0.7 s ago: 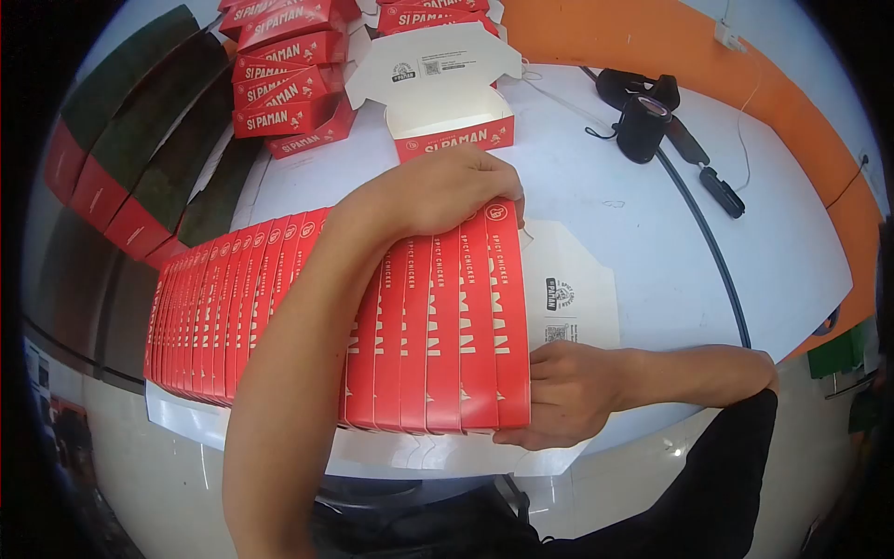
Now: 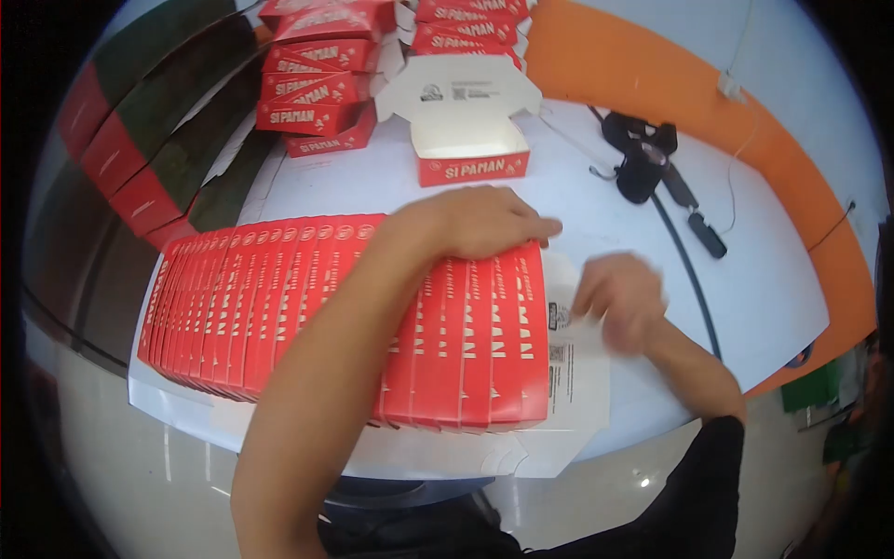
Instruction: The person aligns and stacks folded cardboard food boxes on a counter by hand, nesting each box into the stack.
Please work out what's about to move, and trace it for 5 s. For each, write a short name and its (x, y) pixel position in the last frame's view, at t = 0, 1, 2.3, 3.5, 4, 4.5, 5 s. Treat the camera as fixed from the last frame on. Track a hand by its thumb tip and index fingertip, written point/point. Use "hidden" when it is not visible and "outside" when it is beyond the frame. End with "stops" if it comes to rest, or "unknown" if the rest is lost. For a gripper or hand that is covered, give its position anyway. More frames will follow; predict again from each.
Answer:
red folded cardboard food box: (469, 144) (599, 355) (577, 316) (575, 323) (574, 332) (561, 326) (554, 324)
long nested stack of red food boxes: (332, 319) (308, 332) (311, 327) (315, 335) (335, 336) (349, 339) (354, 335)
right hand: (596, 320)/(584, 309) (574, 347)/(573, 315) (530, 278)/(535, 238) (515, 259)/(524, 234) (562, 456)/(556, 401) (529, 429)/(546, 393) (527, 438)/(534, 406)

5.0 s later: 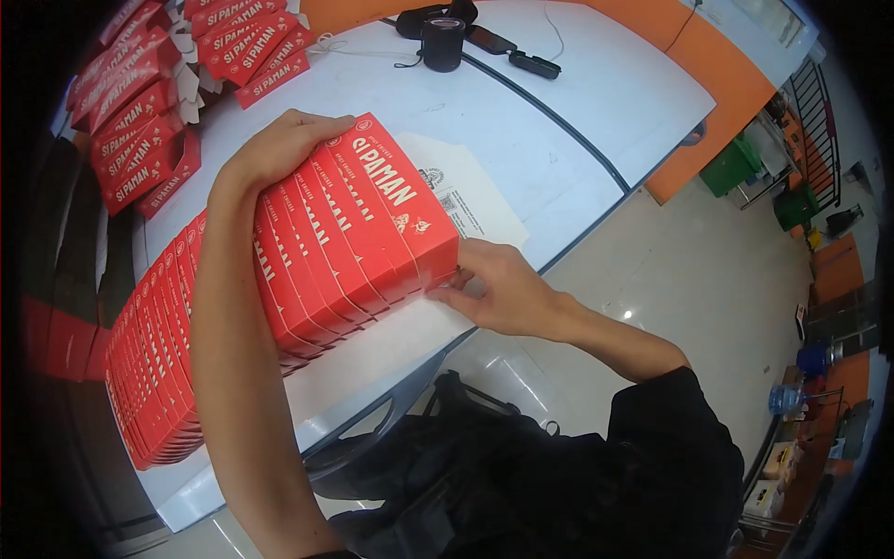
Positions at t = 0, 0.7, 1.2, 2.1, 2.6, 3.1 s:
red folded cardboard food box: (404, 190) (402, 192) (397, 200) (399, 205) (393, 209) (388, 193)
long nested stack of red food boxes: (244, 293) (243, 293) (229, 300) (238, 300) (235, 292) (248, 264)
left hand: (347, 118)/(345, 142) (344, 105)/(351, 103) (370, 81)/(363, 135) (366, 103)/(360, 136) (355, 88)/(362, 120) (271, 28)/(297, 33)
right hand: (441, 296)/(428, 265) (431, 297)/(432, 279) (384, 318)/(393, 245) (397, 311)/(385, 254) (390, 223)/(382, 164) (387, 206)/(367, 156)

